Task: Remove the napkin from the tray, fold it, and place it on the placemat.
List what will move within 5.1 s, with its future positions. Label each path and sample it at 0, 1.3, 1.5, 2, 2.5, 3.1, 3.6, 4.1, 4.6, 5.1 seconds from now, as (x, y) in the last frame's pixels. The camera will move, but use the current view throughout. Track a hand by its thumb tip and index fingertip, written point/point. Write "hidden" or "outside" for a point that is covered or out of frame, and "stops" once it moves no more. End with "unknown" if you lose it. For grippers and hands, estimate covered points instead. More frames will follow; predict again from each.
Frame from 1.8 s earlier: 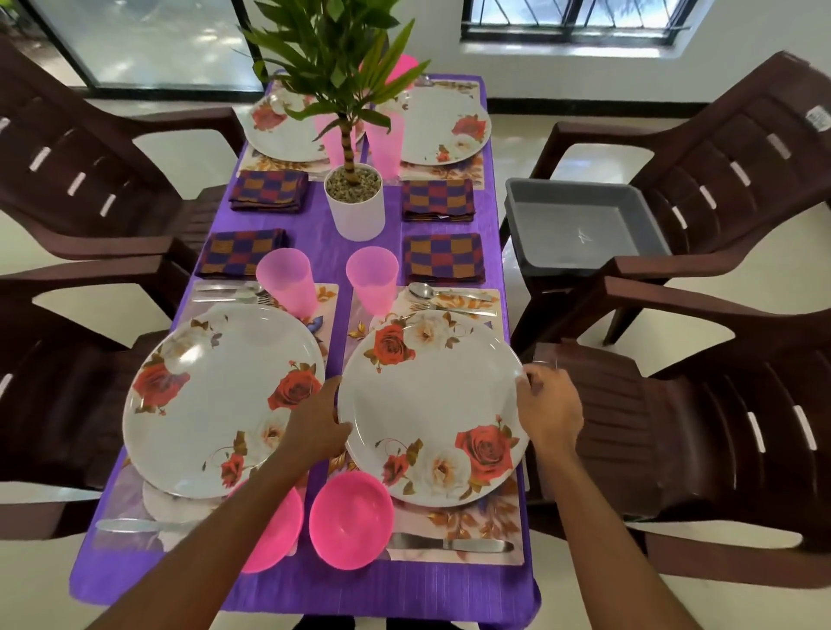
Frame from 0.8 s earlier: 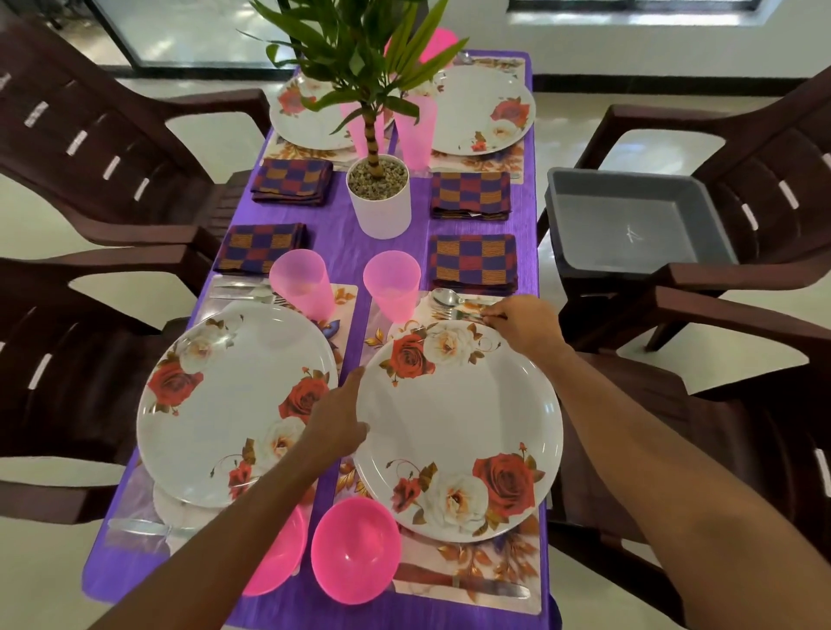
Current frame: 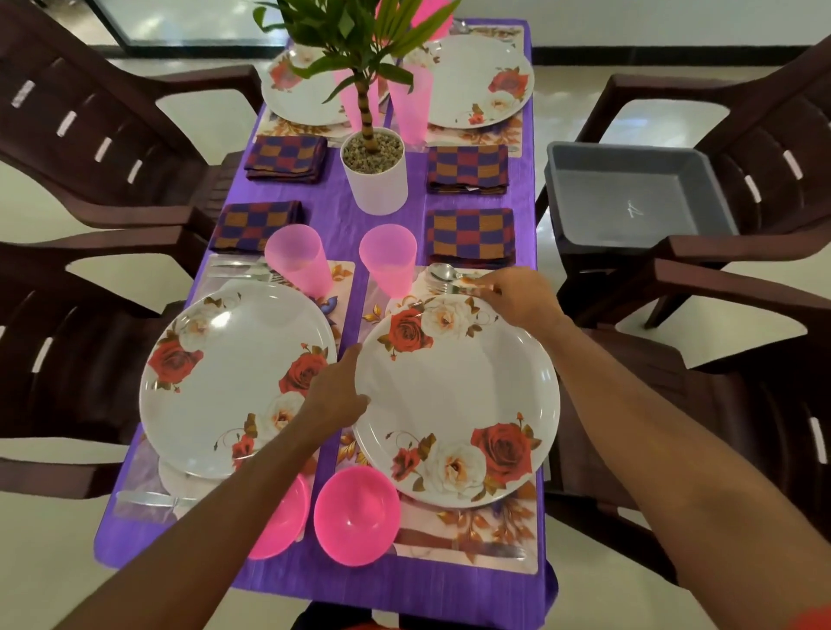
left hand: (372, 396)/(363, 348) (328, 484)/(346, 456) (328, 483)/(343, 453) (337, 481)/(340, 460) (344, 481)/(351, 462) (570, 601)/(571, 585) outside outside outside outside
right hand: (479, 286)/(476, 286) (478, 548)/(473, 536) (485, 546)/(484, 531) (484, 545)/(484, 531) (477, 547)/(481, 532) outside outside outside outside outside

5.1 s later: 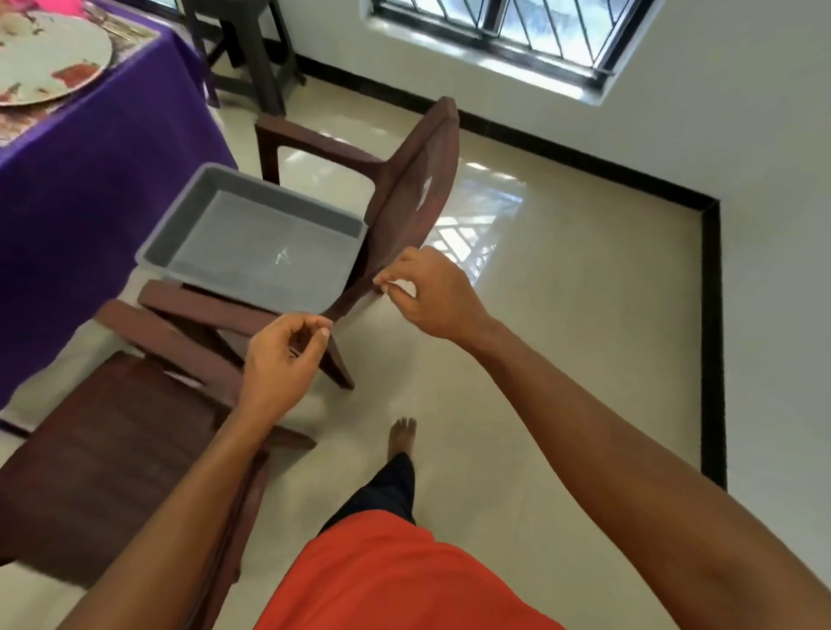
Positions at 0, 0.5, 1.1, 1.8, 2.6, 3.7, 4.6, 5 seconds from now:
left hand: (322, 330)/(328, 326) (417, 181)/(422, 172) (385, 130)/(385, 125) (239, 64)/(230, 61) (81, 78)/(72, 90) (79, 91)/(70, 101) outside outside
right hand: (389, 283)/(380, 281) (434, 138)/(429, 146) (389, 97)/(385, 108) (222, 18)/(220, 23) outside outside/(3, 22) outside outside

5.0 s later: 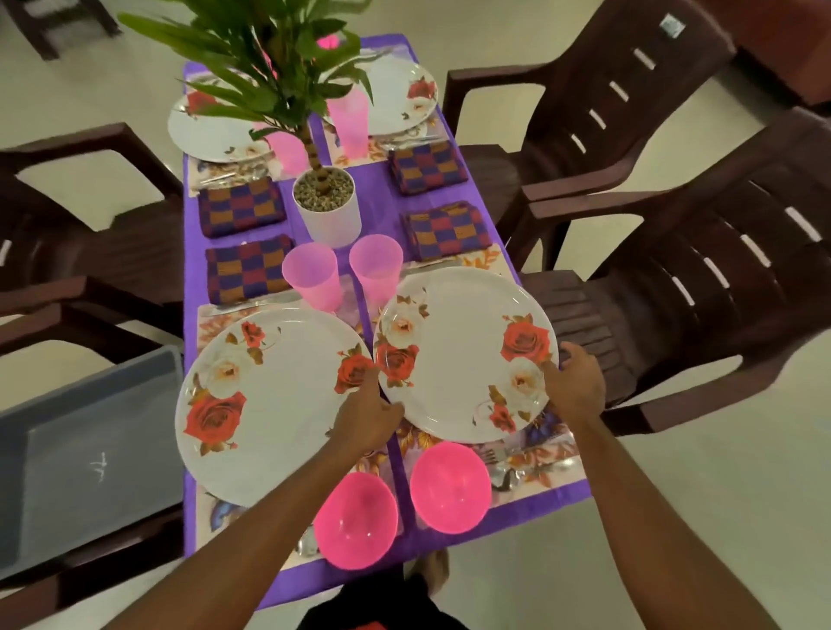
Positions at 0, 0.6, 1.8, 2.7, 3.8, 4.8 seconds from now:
steel table knife: (431, 265) (431, 265) hidden hidden hidden (454, 237)
left hand: (402, 402)/(391, 377) (407, 395)/(392, 348) (396, 308)/(380, 289) (394, 307)/(380, 288) (404, 303)/(367, 276) (406, 274)/(361, 240)
right hand: (541, 357)/(553, 356) (553, 353)/(554, 358) (407, 266)/(409, 264) (415, 263)/(416, 260) (420, 265)/(416, 261) (393, 270)/(390, 260)

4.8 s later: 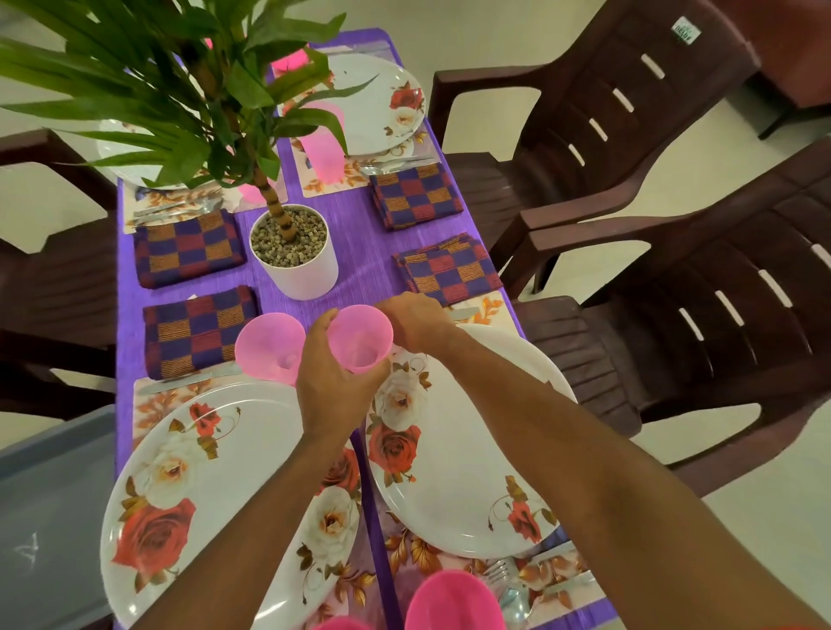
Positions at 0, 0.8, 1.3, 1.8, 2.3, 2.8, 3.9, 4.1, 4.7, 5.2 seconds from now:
steel table knife: (454, 314) (422, 313) (401, 312) (479, 275) (521, 253) (471, 307) (449, 315) (446, 316) (442, 320) (453, 324)
left hand: (394, 353)/(336, 309) (396, 354)/(336, 311) (394, 358)/(335, 314) (455, 312)/(447, 273) (492, 279)/(493, 278) (448, 314)/(450, 305) (480, 340)/(451, 313) (478, 342)/(449, 314) (482, 338)/(462, 313) (435, 388)/(438, 379)
right hand: (377, 330)/(373, 316) (388, 329)/(390, 317) (396, 303)/(405, 305) (498, 242)/(496, 243) (531, 244)/(519, 249) (491, 293)/(487, 290) (472, 298)/(478, 292) (476, 304)/(482, 296) (462, 304)/(458, 285) (444, 300)/(438, 283)

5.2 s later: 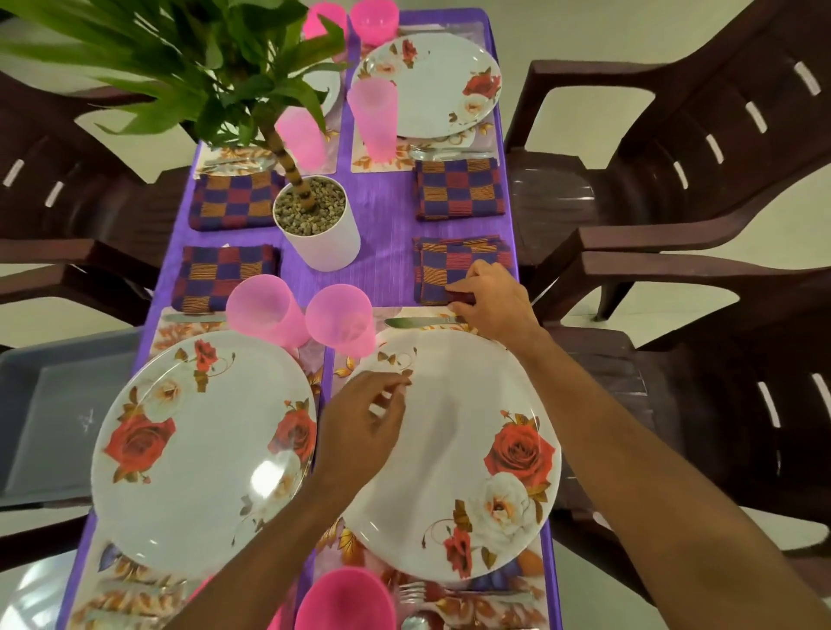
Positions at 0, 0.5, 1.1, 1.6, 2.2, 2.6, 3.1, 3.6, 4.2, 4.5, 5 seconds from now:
white floral plate: (444, 455) (444, 455) (444, 455) (444, 455) (444, 442) (447, 431) (457, 423) stops
left hand: (397, 388)/(403, 379) (339, 372)/(316, 337) (354, 345)/(342, 318) (321, 438)/(328, 418) (336, 484)/(335, 432) (345, 471)/(339, 423) (331, 582)/(340, 535) (325, 578)/(339, 554) (250, 557)/(263, 541) (64, 538)/(77, 528) outside
right hand: (449, 301)/(450, 283) (359, 299)/(375, 290) (373, 283)/(379, 313) (468, 410)/(474, 407) (537, 487)/(529, 503) (540, 479)/(538, 506) (482, 593)/(481, 597) (478, 600)/(475, 582) (469, 618)/(472, 599) (177, 577)/(179, 558) (67, 466)/(99, 437)

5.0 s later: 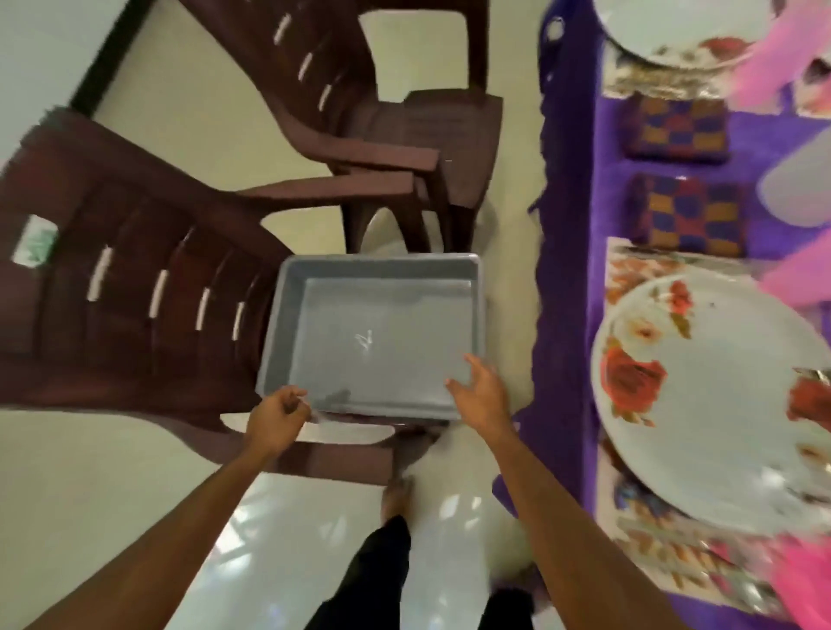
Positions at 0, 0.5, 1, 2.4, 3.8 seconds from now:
gray plastic tray: (374, 338) (379, 336) (381, 308) outside outside
left hand: (308, 410)/(306, 399) (295, 378)/(267, 374) (260, 367)/(257, 363) outside outside
right hand: (448, 385)/(462, 361) (470, 377)/(478, 373) (496, 351)/(502, 350) outside outside

